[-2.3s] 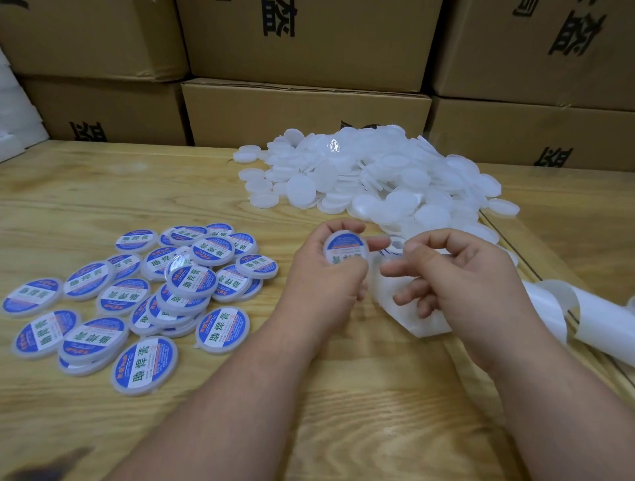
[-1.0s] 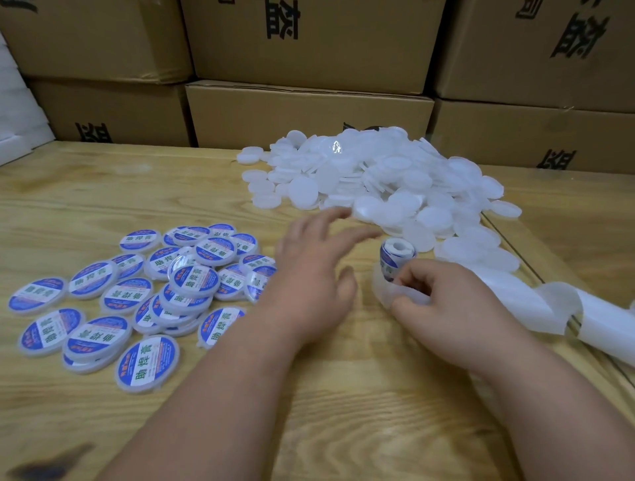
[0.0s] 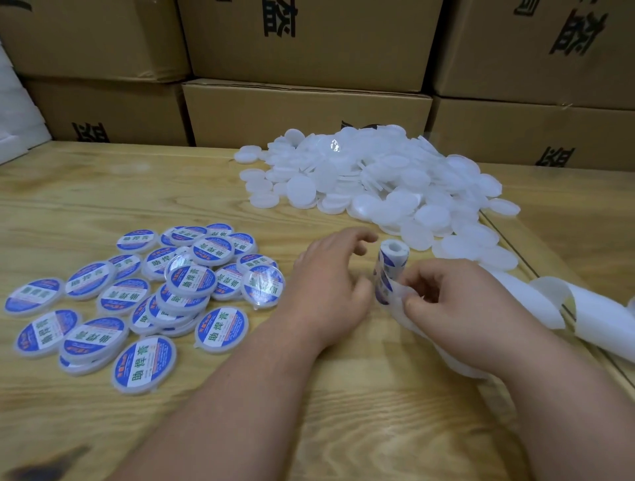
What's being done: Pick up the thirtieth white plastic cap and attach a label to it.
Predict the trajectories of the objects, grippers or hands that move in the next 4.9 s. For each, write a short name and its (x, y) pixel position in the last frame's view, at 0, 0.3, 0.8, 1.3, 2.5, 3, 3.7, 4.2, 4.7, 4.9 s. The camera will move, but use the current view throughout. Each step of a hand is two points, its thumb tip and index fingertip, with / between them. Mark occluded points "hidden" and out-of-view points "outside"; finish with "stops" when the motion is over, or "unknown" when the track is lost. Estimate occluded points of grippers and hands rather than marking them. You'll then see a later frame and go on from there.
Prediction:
round white plastic cap: hidden hidden hidden hidden (346, 276) (351, 272) (329, 261) (324, 256) (327, 255) (330, 255)
label roll with white backing strip: (392, 264) (393, 263) (396, 257) (399, 259) (391, 264) (392, 265) (395, 269) (392, 282) stops
left hand: (361, 278)/(376, 240) (344, 249)/(348, 218) (330, 206)/(313, 169) (324, 218)/(320, 194) (367, 289)/(351, 259) (385, 273)/(371, 232) (344, 265)/(359, 237) (340, 266)/(363, 243) (346, 265)/(369, 244) (348, 262)/(375, 247)
right hand: (397, 293)/(395, 304) (399, 305)/(404, 307) (400, 301)/(400, 303) (398, 300)/(408, 310) (389, 292)/(395, 305) (391, 284)/(396, 289) (409, 280)/(399, 263) (393, 273)/(384, 266) (392, 274)/(388, 261) (392, 275)/(391, 268)

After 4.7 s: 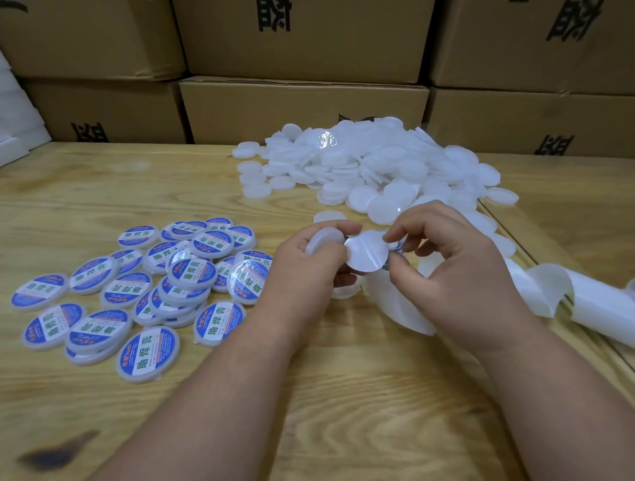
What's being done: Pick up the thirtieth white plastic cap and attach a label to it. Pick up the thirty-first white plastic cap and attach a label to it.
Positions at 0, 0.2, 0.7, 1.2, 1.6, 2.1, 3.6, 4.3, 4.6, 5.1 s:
round white plastic cap: (324, 243) (327, 243) (337, 239) (351, 247) (355, 250) (347, 244) (235, 260) stops
label roll with white backing strip: (393, 256) (393, 256) (393, 256) (393, 256) (393, 256) (393, 256) (383, 248) (383, 249) (382, 250) (382, 261)
round blue and white label: (366, 251) (369, 247) (370, 230) (356, 245) (358, 250) (347, 244) (235, 259) stops
left hand: (343, 253)/(366, 231) (345, 249)/(372, 234) (316, 209)/(349, 207) (344, 240)/(369, 219) (357, 214)/(379, 221) (366, 237)/(367, 222) (357, 268)/(379, 230) (398, 280)/(397, 275) (402, 282)/(389, 270) (393, 278)/(397, 270)
right hand: (389, 260)/(384, 247) (389, 261)/(387, 254) (389, 240)/(417, 206) (375, 247)/(396, 219) (374, 249)/(394, 221) (393, 233)/(389, 233) (387, 286)/(383, 289) (372, 285)/(382, 264) (401, 297)/(392, 281) (385, 292)/(398, 287)

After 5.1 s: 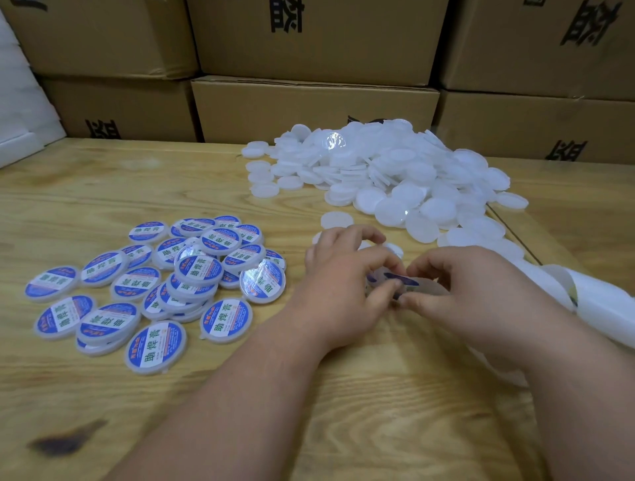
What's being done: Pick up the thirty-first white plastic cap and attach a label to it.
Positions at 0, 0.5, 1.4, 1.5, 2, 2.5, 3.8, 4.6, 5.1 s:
round white plastic cap: hidden (351, 282) (354, 268) (351, 267) (346, 263) (351, 267) (342, 259) (304, 228) (328, 241)
label roll with white backing strip: (389, 262) (405, 273) (399, 260) (398, 260) (396, 261) (398, 264) (395, 263) (392, 268) (392, 268)
round blue and white label: hidden (444, 288) hidden hidden hidden hidden (369, 273) (349, 230) (376, 253)
left hand: (399, 280)/(403, 272) (368, 285)/(367, 243) (401, 283)/(385, 262) (401, 285)/(383, 261) (378, 272)/(376, 254) (386, 279)/(384, 259) (370, 271)/(373, 248) (338, 236)/(336, 204) (359, 260)/(365, 227)
right hand: (391, 294)/(404, 289) (460, 291)/(457, 295) (387, 273)/(379, 286) (389, 277)/(379, 283) (394, 282)/(378, 282) (387, 283)/(378, 289) (400, 284)/(373, 276) (407, 256)/(405, 241) (395, 263)/(396, 258)

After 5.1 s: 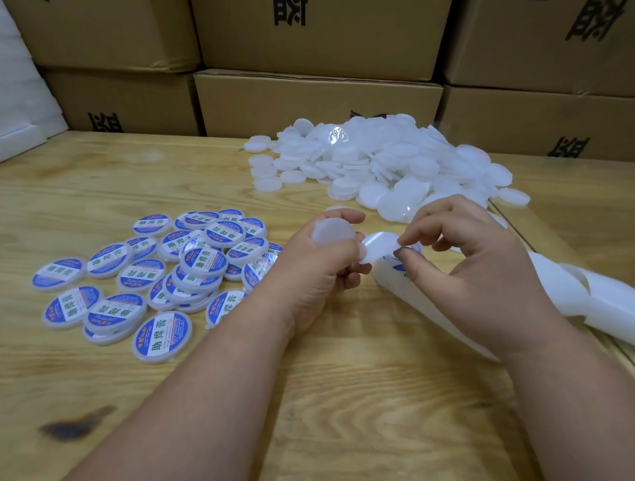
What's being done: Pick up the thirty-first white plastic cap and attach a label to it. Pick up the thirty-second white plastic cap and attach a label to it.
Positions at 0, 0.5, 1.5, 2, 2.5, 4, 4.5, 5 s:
round white plastic cap: (332, 234) (357, 242) (364, 246) (345, 237) (279, 218) (289, 239) stops
round white plastic cap: (330, 234) (330, 234) (330, 234) (330, 234) (330, 234) hidden (341, 256) (345, 229)
round blue and white label: (379, 246) (401, 211) (367, 246) (347, 237) (279, 217) (289, 238) stops
left hand: (363, 253)/(369, 221) (342, 212)/(370, 213) (364, 242)/(390, 222) (352, 260)/(371, 220) (279, 184)/(294, 193) (343, 256)/(344, 217) (353, 259)/(349, 236) (346, 237)/(372, 215)
right hand: (398, 256)/(399, 250) (414, 221)/(439, 201) (391, 242)/(411, 222) (406, 234)/(397, 237) (428, 226)/(419, 233) (421, 229)/(415, 236) (399, 242)/(396, 245) (403, 265)/(395, 255)

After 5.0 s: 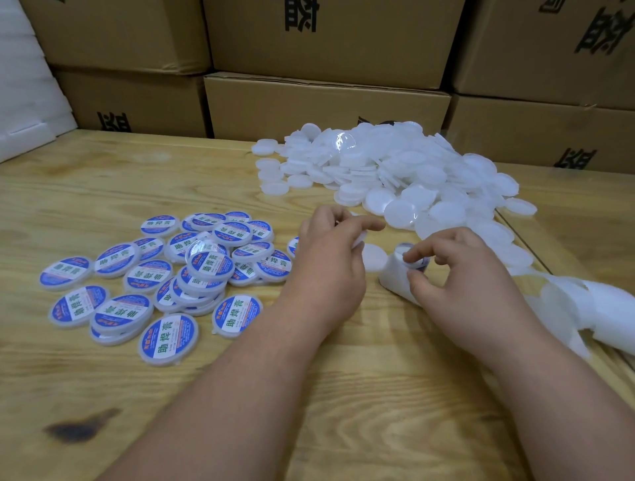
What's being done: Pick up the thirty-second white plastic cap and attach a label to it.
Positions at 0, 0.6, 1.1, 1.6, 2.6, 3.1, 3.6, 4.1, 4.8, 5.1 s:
round white plastic cap: (354, 236) (369, 256) (371, 259) (361, 254) (349, 247) (363, 245) (372, 248) (379, 251) (341, 232) (300, 226)
round blue and white label: hidden hidden hidden hidden (402, 248) (409, 221) (381, 251) (382, 251) (342, 231) (300, 225)
left hand: (354, 244)/(381, 222) (387, 266)/(393, 240) (407, 276)/(402, 244) (381, 257)/(390, 241) (376, 243)/(396, 243) (346, 233)/(374, 214) (361, 238)/(389, 222) (380, 224)/(392, 223) (359, 233)/(350, 209) (315, 202)/(308, 202)
right hand: (411, 273)/(403, 263) (415, 290)/(409, 281) (405, 289)/(400, 292) (420, 287)/(396, 280) (416, 254)/(418, 245) (419, 234)/(427, 237) (399, 251)/(425, 233) (398, 251)/(423, 235) (431, 237)/(430, 242) (416, 242)/(429, 258)

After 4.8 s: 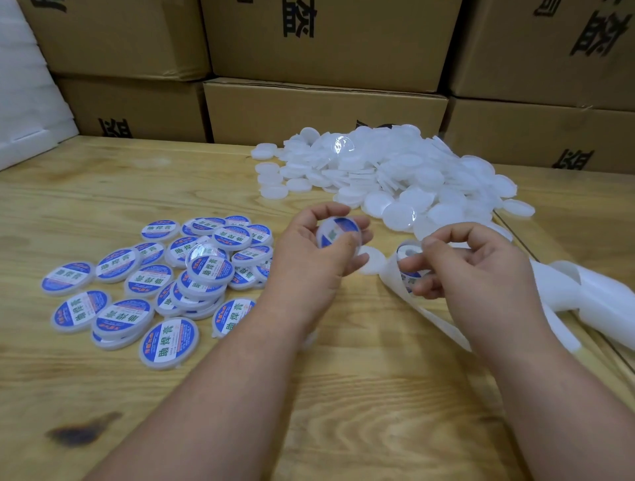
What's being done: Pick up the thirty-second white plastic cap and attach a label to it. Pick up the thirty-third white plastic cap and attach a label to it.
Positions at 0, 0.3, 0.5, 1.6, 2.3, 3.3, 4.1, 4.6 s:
round plastic cap with blue label: hidden (293, 326) (293, 326) (293, 326) (293, 326) (266, 328) stops
round white plastic cap: (338, 235) (297, 230) (284, 231) (316, 277) stops
round white plastic cap: (370, 261) (370, 261) (370, 261) (370, 261) (370, 261) (370, 259) (371, 262) (384, 261)
label roll with white backing strip: (410, 266) (410, 266) (409, 259) (430, 259) (434, 259) (431, 259) stops
round blue and white label: (338, 234) (297, 229) (284, 231) (316, 276) stops
left hand: (356, 236)/(348, 212) (314, 206)/(306, 205) (307, 214)/(306, 218) (401, 290)/(421, 247) (407, 285)/(421, 268) (374, 264)/(358, 250) (376, 271)/(383, 234) (402, 268)/(410, 255)
right hand: (428, 240)/(427, 244) (413, 244)/(427, 260) (384, 265)/(411, 275) (408, 258)/(417, 292) (426, 280)/(420, 267) (435, 280)/(429, 293) (421, 278)/(420, 290) (414, 267)/(419, 282)

